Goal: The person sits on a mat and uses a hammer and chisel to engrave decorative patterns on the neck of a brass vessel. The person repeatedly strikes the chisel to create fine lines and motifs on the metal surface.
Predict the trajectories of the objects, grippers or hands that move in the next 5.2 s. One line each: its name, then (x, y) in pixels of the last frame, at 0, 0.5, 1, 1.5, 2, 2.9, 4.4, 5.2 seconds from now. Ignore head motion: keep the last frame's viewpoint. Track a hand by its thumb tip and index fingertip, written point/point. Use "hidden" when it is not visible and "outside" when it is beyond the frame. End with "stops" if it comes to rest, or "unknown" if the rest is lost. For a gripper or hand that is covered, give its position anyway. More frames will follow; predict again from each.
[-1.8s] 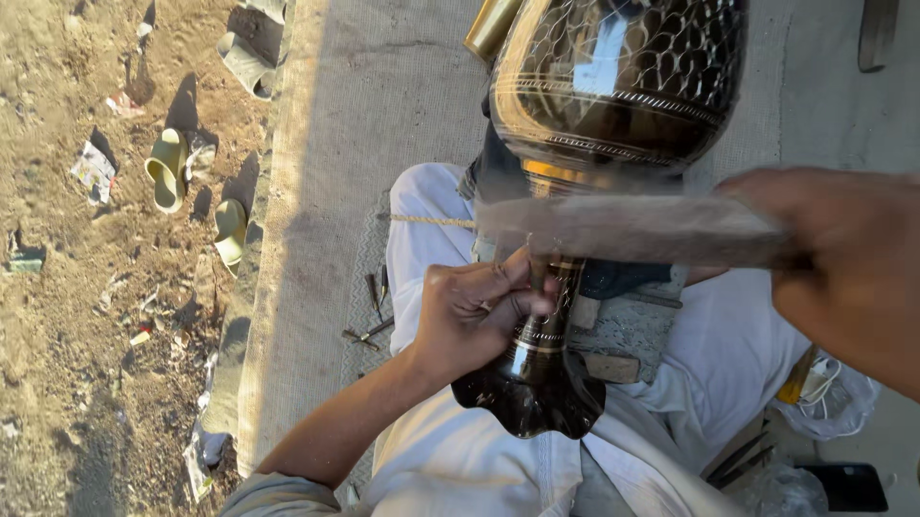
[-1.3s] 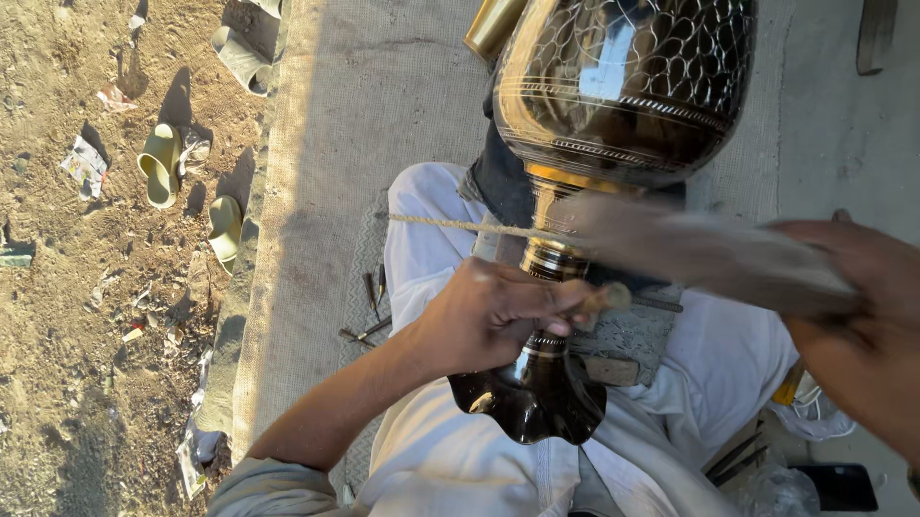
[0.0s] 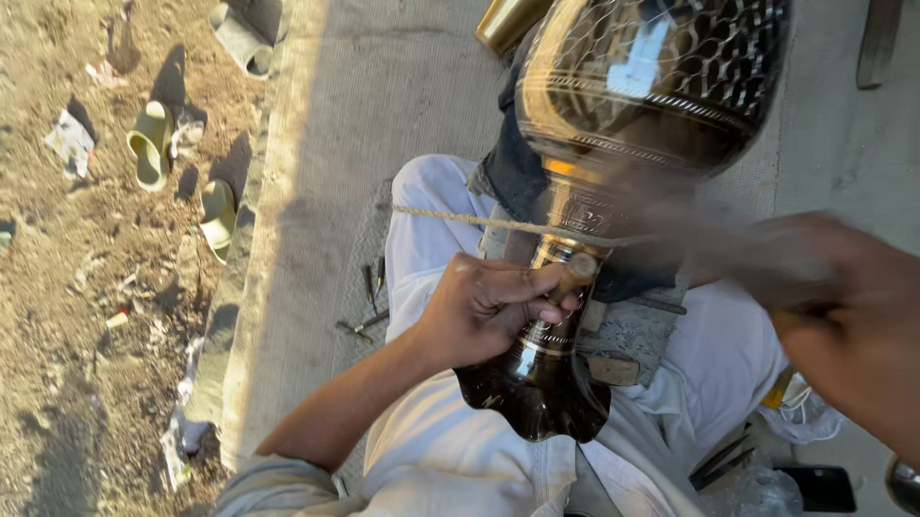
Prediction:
wooden mallet stick: (733, 251) (719, 252) (720, 265) (671, 278) (678, 288) (663, 403) (658, 285) (656, 297)
small engraving chisel: (571, 280) (610, 283) (607, 297) (563, 302) (585, 310) (631, 364) (568, 316) (599, 315)
left hand: (541, 307)/(575, 270) (562, 314)/(624, 265) (560, 311)/(625, 279) (564, 321)/(587, 280) (579, 316)/(611, 278) (567, 350)/(632, 357) (571, 327)/(581, 304) (581, 331)/(622, 293)
right hand: (766, 288)/(746, 246) (790, 324)/(782, 260) (725, 320)/(748, 282) (769, 327)/(764, 272) (762, 328)/(757, 269) (664, 401)/(675, 401) (752, 331)/(750, 277) (716, 342)/(722, 296)

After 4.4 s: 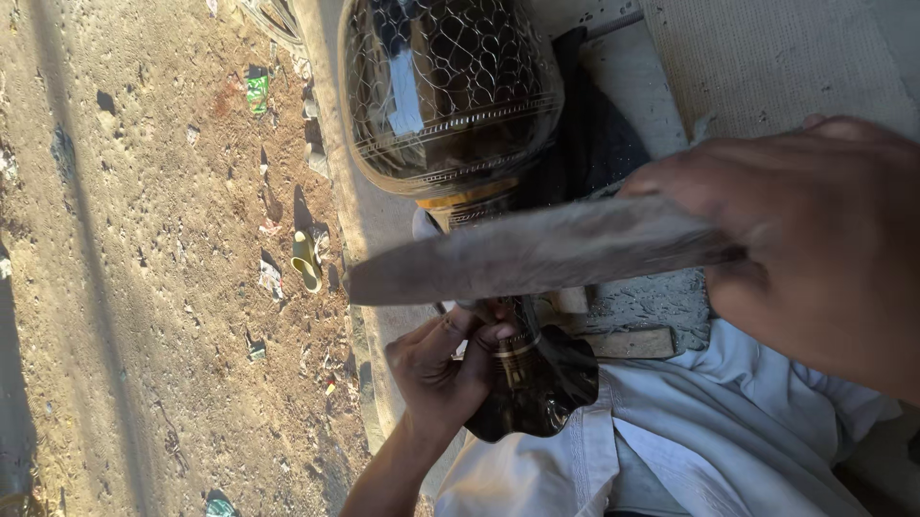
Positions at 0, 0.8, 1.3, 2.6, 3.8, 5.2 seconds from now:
wooden mallet stick: (561, 248) (623, 248) (645, 260) (635, 230) (573, 349) (749, 158)
small engraving chisel: (486, 312) (521, 299) (521, 299) (504, 293) (415, 285) (514, 249)
left hand: (500, 319)/(490, 297) (516, 318)/(527, 270) (511, 312)/(523, 268) (485, 320)/(498, 277) (437, 305)/(421, 265) (481, 281)/(516, 227)
right hand: (702, 255)/(660, 198) (725, 271)/(704, 216) (728, 301)/(714, 244) (709, 275)/(683, 218) (598, 426)/(605, 332) (665, 272)/(691, 223)

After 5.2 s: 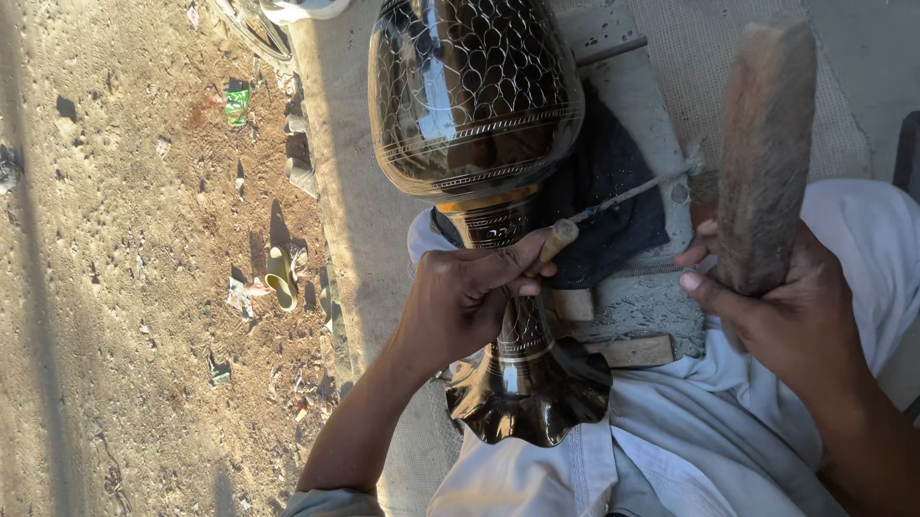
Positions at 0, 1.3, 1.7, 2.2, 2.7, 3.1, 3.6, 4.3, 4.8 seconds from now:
wooden mallet stick: (765, 172) (774, 186) (733, 327) (670, 314) (592, 129) (616, 216) (770, 233) (675, 365) (793, 241)
small engraving chisel: (546, 253) (570, 255) (593, 302) (549, 290) (490, 272) (522, 273) (572, 282) (571, 337) (542, 293)
left hand: (509, 285)/(552, 230) (529, 290)/(565, 248) (526, 311)/(586, 298) (508, 307)/(551, 289) (500, 292)/(488, 245) (510, 299)/(517, 257) (521, 310)/(553, 302) (499, 323)/(572, 320) (510, 314)/(544, 274)
right hand: (687, 277)/(708, 233) (706, 280)/(724, 231) (699, 335)/(725, 325) (726, 335)/(723, 301) (689, 218)/(665, 176) (738, 253)/(681, 197) (702, 303)/(724, 264) (708, 364)/(718, 347) (708, 304)/(717, 274)

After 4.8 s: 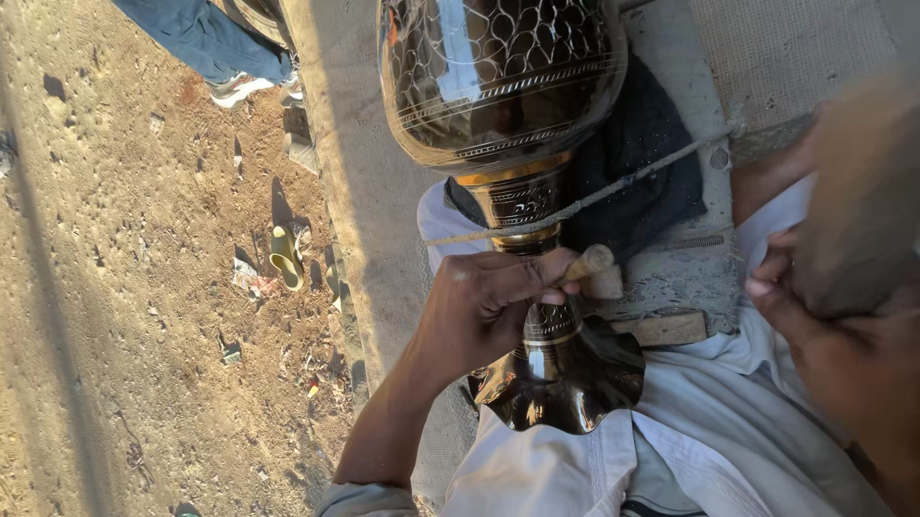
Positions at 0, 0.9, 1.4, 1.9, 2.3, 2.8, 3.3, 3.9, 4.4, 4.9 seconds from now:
engraved black and brass vase: (509, 149) (509, 149) (509, 149) (509, 149) (509, 149) (509, 149) (509, 149) (509, 149) (495, 138) (499, 124)
wooden mallet stick: (862, 208) (660, 195) (826, 207) (722, 347) (719, 352) (664, 156) (569, 193) (610, 271) (564, 411) (622, 339)
small engraving chisel: (576, 270) (555, 275) (595, 275) (610, 329) (589, 328) (516, 269) (496, 277) (447, 287) (437, 275) (447, 251)
left hand: (539, 293)/(580, 249) (538, 292)/(558, 253) (539, 309)/(591, 266) (537, 312)/(610, 315) (521, 311)/(589, 318) (525, 288)/(529, 254) (523, 296)/(520, 269) (482, 311)/(471, 283) (458, 299)/(447, 265) (481, 284)/(463, 237)
right hand: (756, 280)/(768, 247) (772, 237)/(768, 175) (753, 285)/(780, 241) (752, 348)/(759, 322) (753, 345)/(765, 335) (766, 224)/(736, 194) (718, 208)/(661, 180) (714, 328)/(685, 257) (632, 433)/(607, 364) (670, 381)/(655, 303)

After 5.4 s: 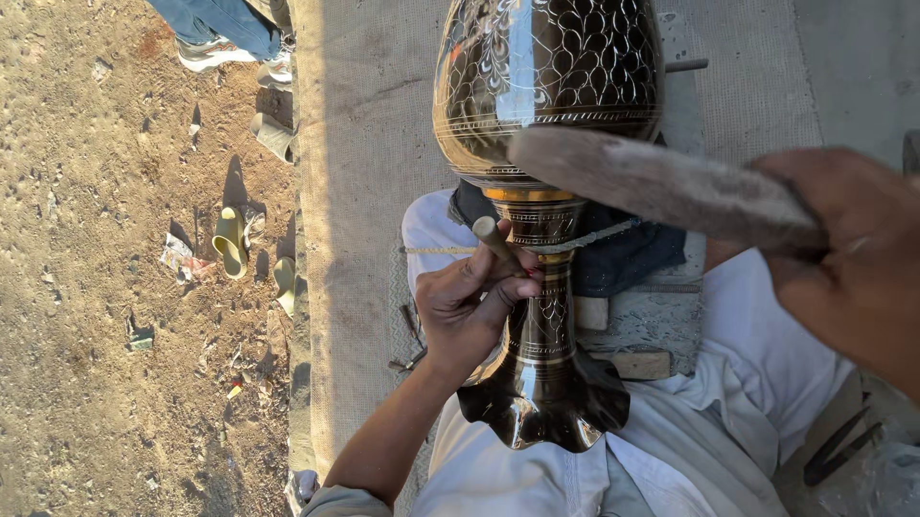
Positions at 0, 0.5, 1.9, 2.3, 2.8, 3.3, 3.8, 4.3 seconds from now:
wooden mallet stick: (676, 190) (678, 178) (867, 335) (752, 324) (762, 121) (743, 234) (735, 352) (723, 353)
small engraving chisel: (503, 250) (547, 260) (638, 313) (640, 315) (524, 255) (586, 269) (618, 324) (621, 338)
left hand: (526, 280)/(508, 237) (543, 286)/(556, 252) (573, 324)/(628, 310) (563, 309)/(622, 303) (537, 286)/(526, 238) (538, 298)/(581, 269) (543, 315)/(601, 319) (551, 324)/(606, 338)
right hand: (737, 242)/(753, 189) (762, 214)/(730, 162) (736, 337)/(773, 325) (730, 347)/(755, 327) (742, 216)/(754, 162) (774, 268)/(782, 241) (746, 350)/(772, 333) (720, 366)/(738, 348)

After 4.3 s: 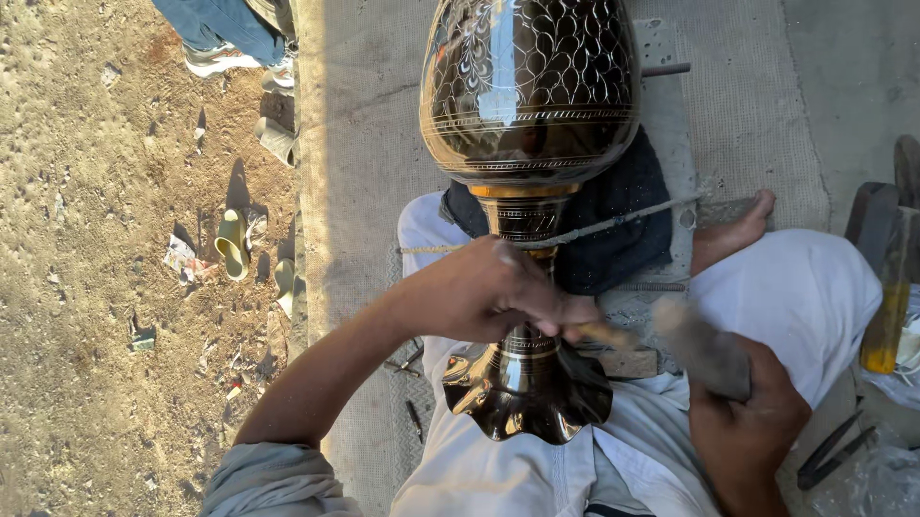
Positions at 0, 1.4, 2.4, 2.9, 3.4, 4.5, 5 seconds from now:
wooden mallet stick: (704, 352) (755, 155) (816, 448) (781, 374) (704, 313) (652, 257) (537, 415)
small engraving chisel: (598, 333) (529, 274) (599, 352) (619, 334) (534, 284) (543, 294) (440, 273)
left hand: (531, 319)/(583, 333) (522, 296)/(530, 257) (528, 336)/(562, 347) (542, 336)/(592, 340) (535, 310)/(548, 264) (519, 319)/(545, 275) (461, 295)/(446, 254)
right hand: (701, 365)/(718, 347) (739, 265)/(723, 223) (714, 368)/(750, 368) (686, 360)/(709, 351) (694, 339)/(715, 317) (758, 293)/(743, 236) (598, 439)/(581, 369)

